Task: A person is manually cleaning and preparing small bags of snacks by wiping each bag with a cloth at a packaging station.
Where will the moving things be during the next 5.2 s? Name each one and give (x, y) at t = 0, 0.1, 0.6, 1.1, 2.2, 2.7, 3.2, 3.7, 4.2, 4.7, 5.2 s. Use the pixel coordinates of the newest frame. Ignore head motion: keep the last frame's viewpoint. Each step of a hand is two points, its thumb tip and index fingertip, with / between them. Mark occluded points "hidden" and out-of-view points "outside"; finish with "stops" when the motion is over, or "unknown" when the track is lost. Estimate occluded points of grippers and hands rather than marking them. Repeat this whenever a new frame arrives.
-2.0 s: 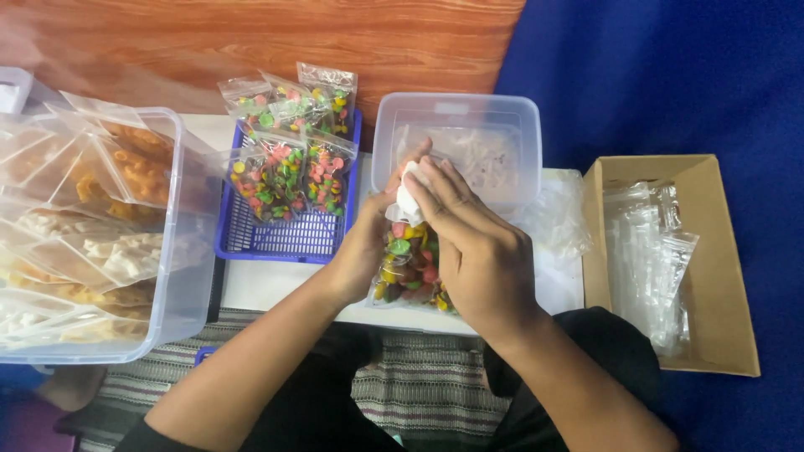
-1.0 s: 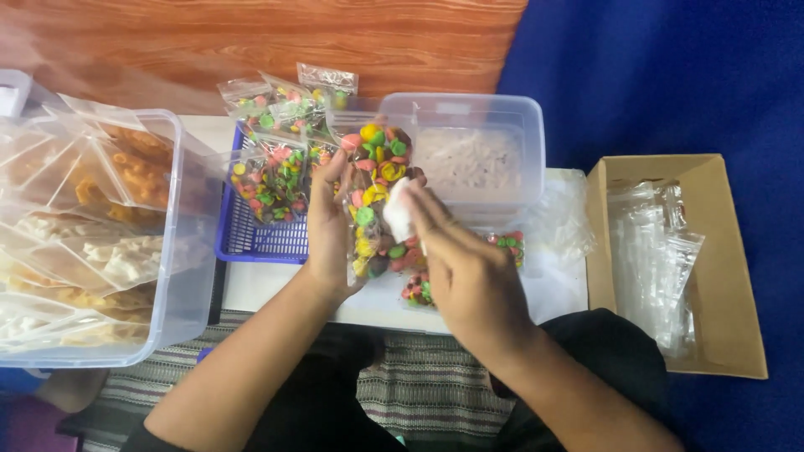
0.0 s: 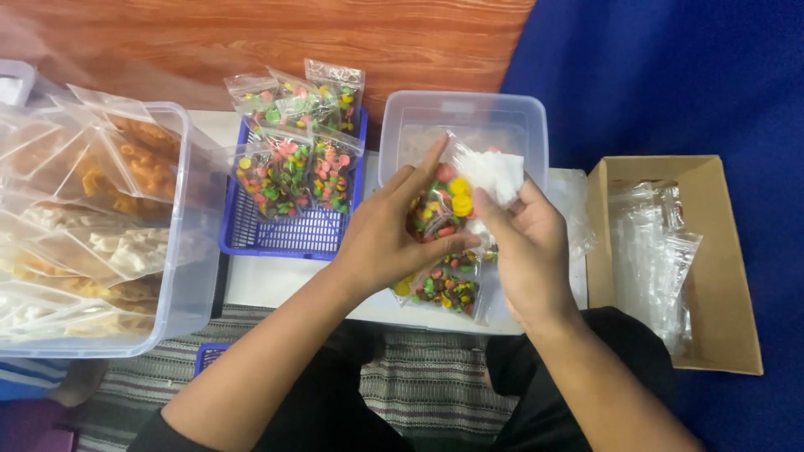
white wiping cloth: (492, 176) (495, 177) (505, 171) (465, 180) (422, 196) (367, 248) (441, 176) (429, 197) (430, 226) (399, 254) (437, 227)
zip bag of colorful snacks: (442, 220) (442, 221) (443, 243) (427, 226) (416, 253) (401, 204) (406, 223) (403, 212) (408, 215) (404, 199) (399, 208)
left hand: (477, 249)/(443, 137) (480, 267)/(429, 131) (454, 271)/(479, 257) (393, 163)/(468, 171) (424, 193)/(453, 173) (336, 154)/(422, 139) (360, 174)/(441, 170) (371, 163)/(433, 156) (378, 173)/(430, 132) (369, 161)/(404, 124) (380, 156)/(435, 144)
right hand: (476, 186)/(479, 158) (482, 186)/(485, 157) (518, 194)/(508, 145) (481, 203)/(469, 164) (426, 220)/(424, 181) (395, 265)/(369, 249) (469, 199)/(452, 170) (455, 205)/(432, 186) (430, 216)/(436, 199) (421, 260)/(410, 247) (448, 224)/(443, 207)

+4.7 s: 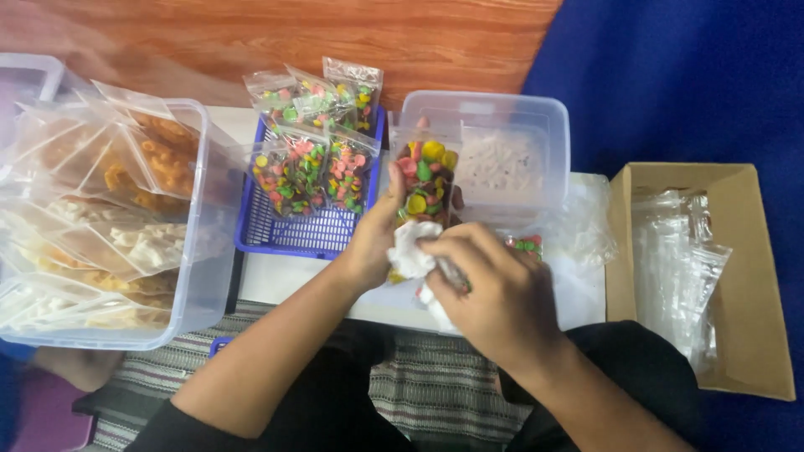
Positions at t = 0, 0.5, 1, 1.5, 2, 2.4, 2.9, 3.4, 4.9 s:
white wiping cloth: (416, 255) (456, 229) (426, 269) (415, 252) (465, 278) (523, 277) (521, 284) (521, 281) (458, 310)
zip bag of colorful snacks: (422, 198) (415, 208) (401, 199) (432, 214) (461, 226) (482, 254) (487, 250) (491, 244) (464, 239)
left hand: (389, 159)/(425, 122) (401, 155)/(456, 143) (375, 150)/(441, 146) (419, 161)/(471, 172) (472, 228)/(476, 180) (474, 287)/(503, 227) (461, 281)/(490, 239) (465, 276)/(478, 227) (348, 165)/(353, 122)
right hand: (438, 262)/(427, 249) (468, 226)/(463, 209) (440, 270)/(432, 257) (439, 262)/(427, 246) (488, 274)/(474, 269) (556, 279)/(545, 291) (555, 284)/(547, 293) (552, 281)/(544, 286) (480, 319)/(463, 304)

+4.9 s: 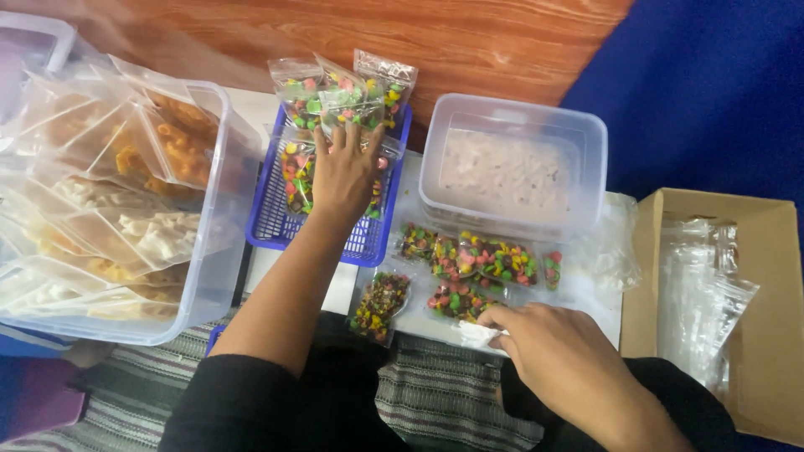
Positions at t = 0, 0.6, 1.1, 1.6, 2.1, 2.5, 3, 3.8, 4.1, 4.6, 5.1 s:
white wiping cloth: (479, 334) (467, 298) (535, 222) (558, 235) (557, 229) (563, 223) (594, 224) (517, 205) (497, 215) (506, 209) (523, 199)
zip bag of colorful snacks: (308, 180) (320, 181) (489, 291) (512, 323) (507, 299) (498, 279) (501, 284) (483, 286) (485, 317) (484, 302) (486, 291)
left hand: (369, 166)/(379, 123) (339, 155)/(358, 143) (472, 188)/(484, 185) (506, 199)/(514, 194) (489, 177)/(477, 138) (532, 240)/(519, 215) (553, 263)/(540, 243) (482, 215)/(506, 205) (493, 229)/(541, 197) (483, 208)/(510, 211) (478, 220)/(524, 230)
right hand: (502, 346)/(484, 327) (500, 307)/(477, 290) (526, 239)/(529, 217) (528, 252)/(519, 220) (484, 274)/(502, 223) (576, 235)/(545, 198) (619, 224)/(596, 191) (493, 268)/(527, 181) (493, 282)/(509, 190) (493, 263)/(512, 191) (493, 263)/(537, 180)

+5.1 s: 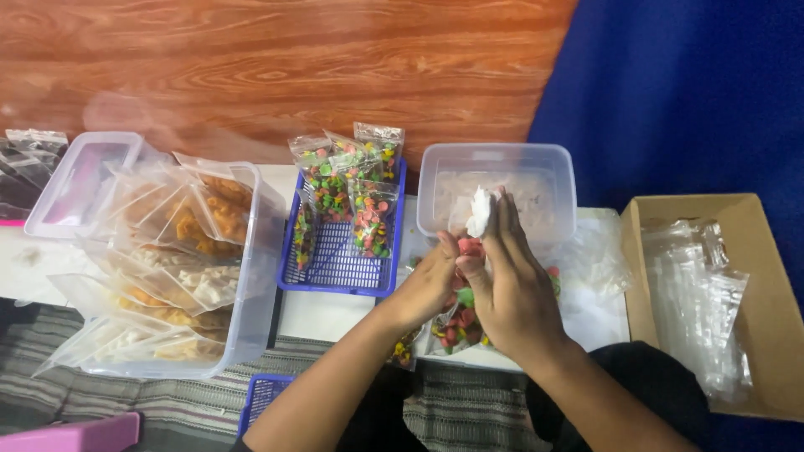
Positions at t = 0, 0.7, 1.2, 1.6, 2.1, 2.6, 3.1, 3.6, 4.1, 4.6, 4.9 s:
white wiping cloth: (479, 213) (435, 253) (426, 256) (419, 263) (475, 221) (478, 215) (465, 218) (428, 277) (414, 265) (432, 252) (448, 266)
zip bag of colorful snacks: (462, 286) (449, 265) (442, 250) (433, 246) (445, 249) (458, 260) (460, 264) (446, 259) (427, 243) (416, 237) (415, 242)
left hand: (445, 231)/(496, 242) (411, 215)/(450, 178) (396, 201)/(442, 170) (376, 207)/(420, 171) (447, 223)/(459, 240) (462, 225)/(461, 244) (445, 234)/(469, 212) (402, 199)/(451, 183) (392, 190)/(433, 176) (409, 204)/(423, 167) (400, 200)/(424, 173)
right hand: (462, 262)/(490, 199) (417, 314)/(431, 236) (420, 310)/(421, 241) (409, 317)/(416, 254) (453, 269)/(470, 205) (456, 277)/(488, 205) (445, 287)/(464, 208) (401, 337)/(422, 262) (453, 305)/(413, 266) (406, 305)/(431, 232) (453, 314)/(449, 235)

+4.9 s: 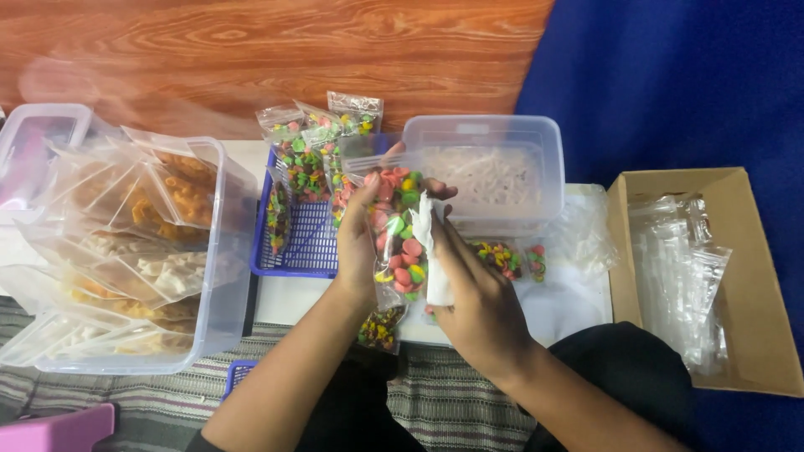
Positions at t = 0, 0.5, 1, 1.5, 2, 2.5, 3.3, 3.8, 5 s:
white wiping cloth: (432, 251) (440, 272) (491, 217) (451, 222) (529, 184) (506, 179) (468, 166) (450, 179) (432, 200)
zip bag of colorful snacks: (396, 226) (420, 205) (376, 196) (389, 188) (485, 221) (472, 228) (458, 213) (442, 223) (423, 196)
left hand: (378, 179)/(405, 148) (374, 197)/(419, 170) (369, 182)/(385, 162) (379, 194)/(409, 165) (481, 213)/(500, 186) (461, 232)/(485, 246) (455, 214)/(481, 195) (429, 194)/(447, 189) (401, 171)/(457, 172)
right hand: (438, 301)/(433, 218) (436, 263)/(420, 247) (485, 238)/(486, 197) (417, 307)/(450, 220) (506, 243)/(537, 164) (472, 268)/(508, 164) (456, 234)/(475, 149) (438, 248)/(456, 163) (426, 246)/(429, 192)

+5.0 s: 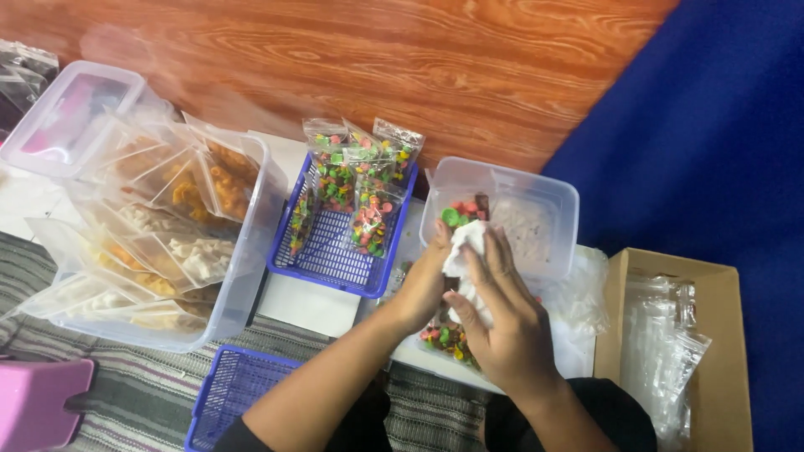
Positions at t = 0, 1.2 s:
white wiping cloth: (466, 255) (503, 244)
zip bag of colorful snacks: (455, 245) (471, 245)
left hand: (443, 222)/(488, 228) (489, 251)/(502, 236)
right hand: (452, 294)/(466, 248) (471, 289)/(513, 226)

